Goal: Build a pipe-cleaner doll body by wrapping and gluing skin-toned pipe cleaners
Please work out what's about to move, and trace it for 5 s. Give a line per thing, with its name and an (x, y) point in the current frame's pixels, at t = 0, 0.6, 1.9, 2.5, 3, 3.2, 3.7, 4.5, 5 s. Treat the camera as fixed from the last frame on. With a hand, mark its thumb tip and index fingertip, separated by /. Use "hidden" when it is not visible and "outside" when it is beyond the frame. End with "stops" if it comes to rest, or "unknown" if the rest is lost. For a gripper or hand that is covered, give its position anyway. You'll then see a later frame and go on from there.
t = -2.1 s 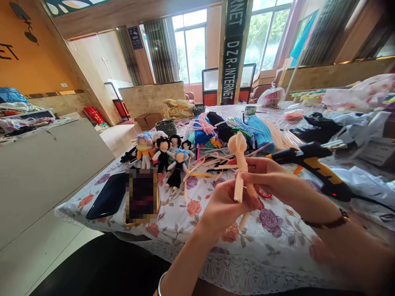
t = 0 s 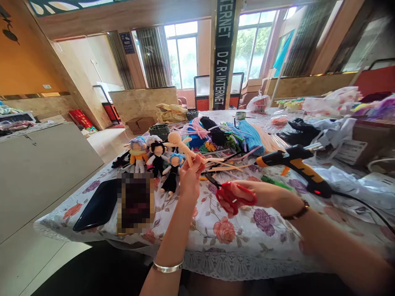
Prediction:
red-handled scissors: (225, 193) hidden (212, 189) (209, 190) (210, 190) (211, 190) (211, 189) (213, 184) (226, 194)
left hand: (202, 155)/(199, 156) (194, 157)/(193, 158) (203, 159)/(200, 161) (202, 158)/(200, 162) (202, 159)/(199, 162) (201, 161)/(198, 163) stops

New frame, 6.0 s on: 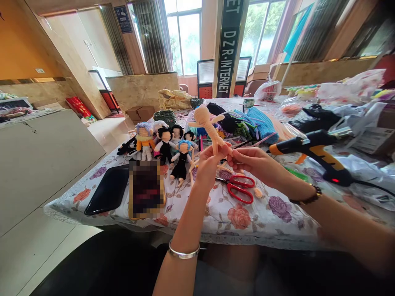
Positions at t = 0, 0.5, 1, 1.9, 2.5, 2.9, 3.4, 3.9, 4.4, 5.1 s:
skin-toned pipe-cleaner doll body: (212, 132) (223, 130) (213, 137) (212, 138) (208, 141) (208, 141) (207, 142) (208, 144) (208, 145) (212, 153)
left hand: (230, 145)/(231, 148) (242, 151)/(239, 153) (239, 147)/(235, 148) (241, 151)/(236, 150) (240, 150)/(236, 148) (240, 150)/(236, 149) (240, 150)/(235, 149) (240, 150)/(237, 150) (238, 149)/(236, 148) (243, 153)/(242, 153)
right hand: (232, 152)/(228, 162) (240, 160)/(239, 168) (241, 152)/(241, 164) (245, 155)/(241, 162) (243, 151)/(239, 156) (244, 151)/(240, 156) (245, 149)/(240, 158) (242, 153)/(241, 153) (244, 149)/(239, 157) (244, 148)/(246, 162)

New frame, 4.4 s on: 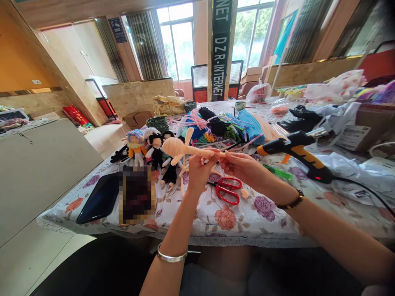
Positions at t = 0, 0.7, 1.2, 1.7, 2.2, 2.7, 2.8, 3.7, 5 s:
skin-toned pipe-cleaner doll body: (193, 151) (196, 159) (196, 152) (201, 142) (207, 141) (196, 141) (197, 141) (194, 142) (205, 152)
left hand: (221, 154)/(220, 153) (225, 157)/(224, 157) (225, 156)/(216, 154) (211, 148)/(213, 139) (216, 150)/(219, 140) (206, 147)/(208, 141) (207, 148)/(209, 141) (203, 147)/(205, 141) (212, 154)/(208, 151)
right hand: (224, 154)/(222, 161) (225, 153)/(229, 166) (225, 155)/(225, 163) (219, 162)/(218, 170) (220, 170)/(220, 174) (220, 158)/(214, 175) (218, 160)/(215, 176) (231, 154)/(229, 156) (219, 160)/(222, 170)

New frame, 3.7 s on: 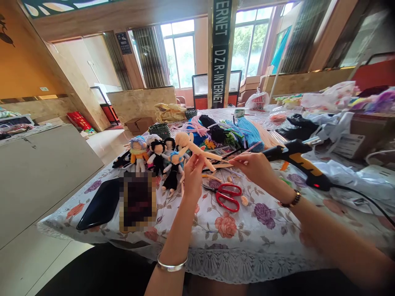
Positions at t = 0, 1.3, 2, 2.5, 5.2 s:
skin-toned pipe-cleaner doll body: (195, 150) (206, 159) (206, 157) (200, 155) (204, 161)
left hand: (204, 154)/(205, 148) (213, 161)/(209, 158) (214, 160)/(211, 157) (209, 157)/(204, 152) (213, 161)/(211, 161)
right hand: (231, 161)/(229, 163) (220, 167)/(222, 176) stops

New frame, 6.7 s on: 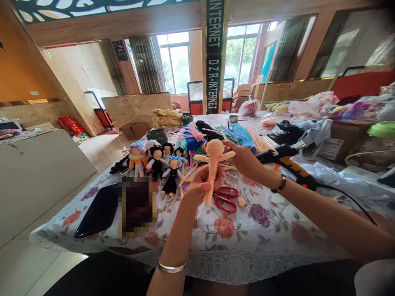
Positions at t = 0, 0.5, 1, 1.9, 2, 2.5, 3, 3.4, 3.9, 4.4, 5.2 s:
skin-toned pipe-cleaner doll body: (213, 169) (214, 171) (208, 163) (208, 164) (207, 164) (208, 164) (211, 166) (212, 162) (215, 162) (219, 158) (217, 158)
skin-toned pipe cleaner: (221, 136) (228, 142) (225, 153) (225, 154) (226, 153) (225, 153) (230, 152) (235, 150) (243, 153) (242, 148) (238, 151)
left hand: (208, 187)/(224, 175) (210, 190)/(225, 178) (214, 162)/(216, 160) (210, 161)/(211, 160) (210, 161)/(210, 160) (210, 161)/(211, 161) (212, 160)/(215, 161) (219, 164)/(217, 158) (225, 168)/(223, 160) (225, 167)/(219, 155) (226, 169)/(218, 154)
right hand: (228, 150)/(219, 144) (237, 156)/(229, 154) (218, 177)/(228, 185) (223, 170)/(233, 179) (224, 170)/(234, 180) (224, 173)/(226, 177) (228, 171)/(224, 172) stops

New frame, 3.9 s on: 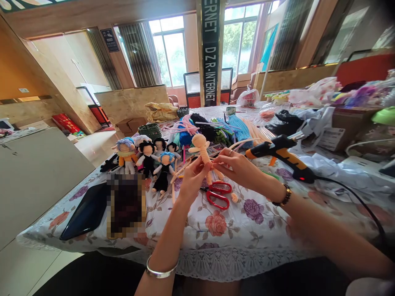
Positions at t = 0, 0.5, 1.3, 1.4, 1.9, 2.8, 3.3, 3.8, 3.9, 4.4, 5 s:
skin-toned pipe cleaner: (235, 146) (233, 141) (228, 144) (228, 144) (232, 145) (233, 145) (232, 147) (235, 145) (235, 145) (235, 141) (240, 133)
left hand: (214, 163)/(214, 155) (214, 163)/(210, 150) (215, 165)/(209, 148) (214, 165)/(210, 149) (215, 165)/(209, 149) (220, 170)/(214, 160) (224, 175)/(217, 165) (214, 162)/(211, 159) (214, 161)/(211, 160) stops
right hand: (214, 166)/(214, 169) (215, 164)/(216, 168) (214, 166)/(213, 167) (214, 166)/(213, 167) (214, 165)/(214, 166) (218, 173)/(215, 167) (217, 176)/(216, 171) (218, 164)/(217, 165) (219, 165)/(218, 165) (220, 166)/(219, 168) (222, 160)/(221, 167)

